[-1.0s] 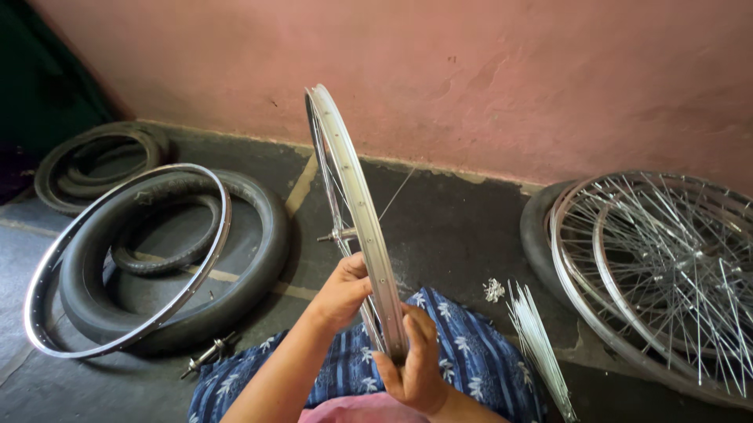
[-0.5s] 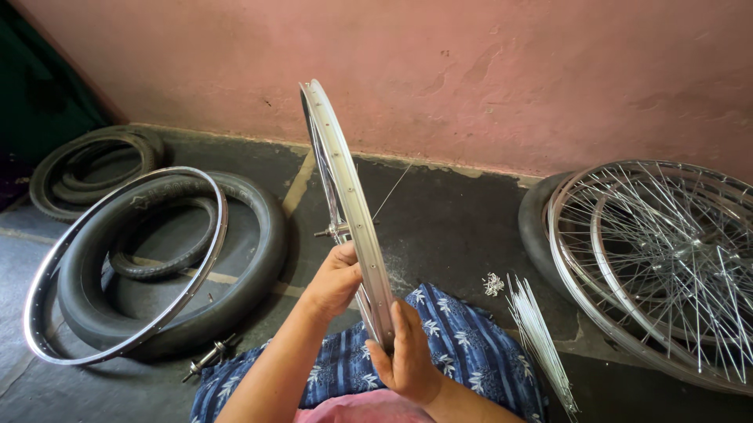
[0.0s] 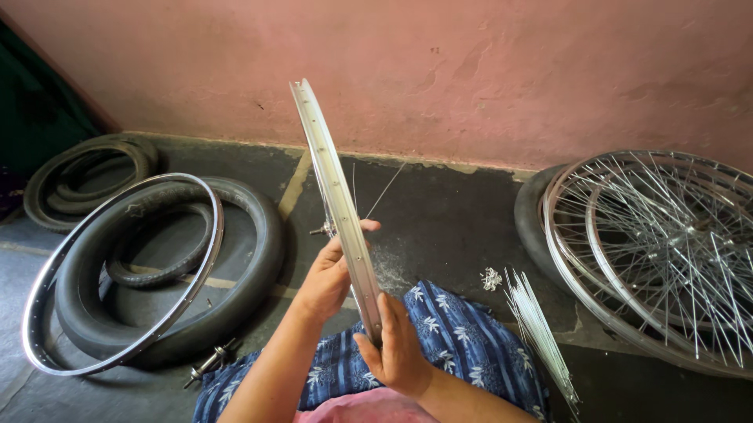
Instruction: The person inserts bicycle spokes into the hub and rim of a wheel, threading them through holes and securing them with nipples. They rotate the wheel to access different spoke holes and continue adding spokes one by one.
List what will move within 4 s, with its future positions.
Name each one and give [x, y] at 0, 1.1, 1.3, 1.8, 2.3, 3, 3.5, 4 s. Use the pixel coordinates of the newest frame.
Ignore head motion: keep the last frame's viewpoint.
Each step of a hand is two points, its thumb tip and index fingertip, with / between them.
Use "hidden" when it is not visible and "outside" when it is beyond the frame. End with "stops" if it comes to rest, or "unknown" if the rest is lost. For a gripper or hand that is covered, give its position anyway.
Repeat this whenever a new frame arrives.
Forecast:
partly laced silver bicycle wheel: [340, 216] [316, 213] [314, 216] [312, 219] [316, 228] [323, 229] stops
thin steel spoke: [354, 190] [354, 190] [412, 196] [329, 224] [323, 230] [318, 226] [325, 243] [335, 257]
left hand: [357, 252]/[373, 229] [263, 216]/[266, 151] [264, 224]/[269, 168] [279, 221]/[266, 197] [285, 237]/[253, 175] [292, 261]/[262, 202] [321, 309]/[271, 273] [323, 288]/[307, 249]
right hand: [358, 339]/[384, 299] [400, 223]/[423, 216] [402, 187]/[420, 173] [328, 219]/[309, 197] [316, 226]/[306, 214] [325, 202]/[317, 196] [312, 220]/[309, 215] [313, 256]/[307, 252]

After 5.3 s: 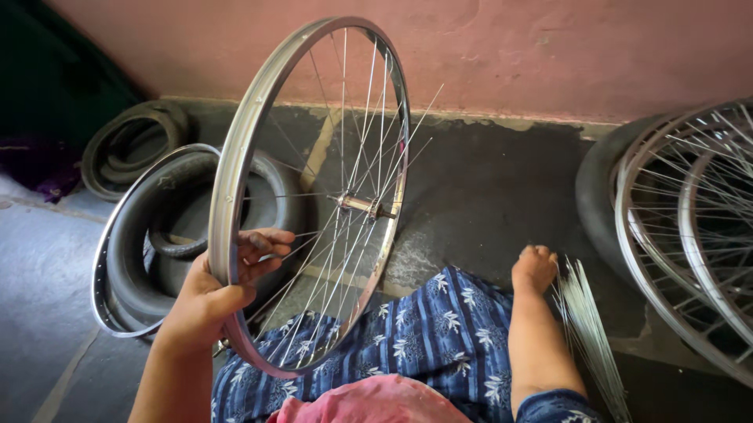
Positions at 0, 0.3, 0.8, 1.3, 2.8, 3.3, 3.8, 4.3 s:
partly laced silver bicycle wheel: [313, 197] [309, 206] [340, 223] [351, 228] [340, 244] [339, 243] [338, 243] [353, 234]
small metal spoke nipple: hidden [500, 264] hidden hidden [363, 314] [363, 312] [356, 312] [377, 310]
left hand: [247, 292]/[268, 244] [253, 292]/[271, 251] [375, 309]/[373, 280] [377, 294]/[389, 291] [382, 281]/[391, 274] [383, 280]/[391, 275] [383, 281]/[393, 275] [381, 293]/[392, 285]
right hand: [523, 244]/[525, 243] [487, 258]/[488, 254] [355, 397]/[354, 393] [366, 405]/[363, 402] [378, 319]/[369, 314] [380, 322]/[362, 313] [371, 327]/[358, 315] [389, 313]/[386, 307]

